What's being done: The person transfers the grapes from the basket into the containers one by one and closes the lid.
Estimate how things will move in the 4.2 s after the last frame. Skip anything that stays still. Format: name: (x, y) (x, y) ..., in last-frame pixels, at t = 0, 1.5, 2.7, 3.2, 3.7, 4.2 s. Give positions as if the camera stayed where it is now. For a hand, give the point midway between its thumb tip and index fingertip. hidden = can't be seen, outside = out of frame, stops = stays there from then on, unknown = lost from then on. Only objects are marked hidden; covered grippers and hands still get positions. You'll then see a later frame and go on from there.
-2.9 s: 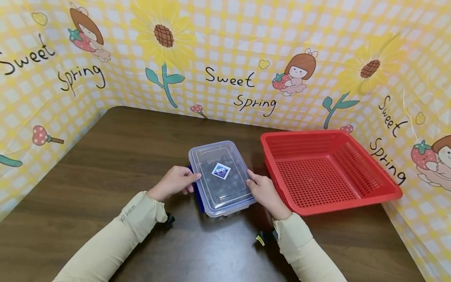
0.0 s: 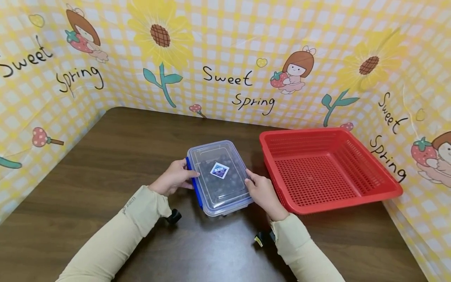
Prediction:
clear plastic lid with diamond label: (219, 175) (218, 173) (212, 166) stops
clear grape container with blue latches: (219, 182) (218, 180) (212, 174) stops
left hand: (193, 167) (192, 166) (188, 154) stops
right hand: (238, 173) (235, 174) (230, 169) stops

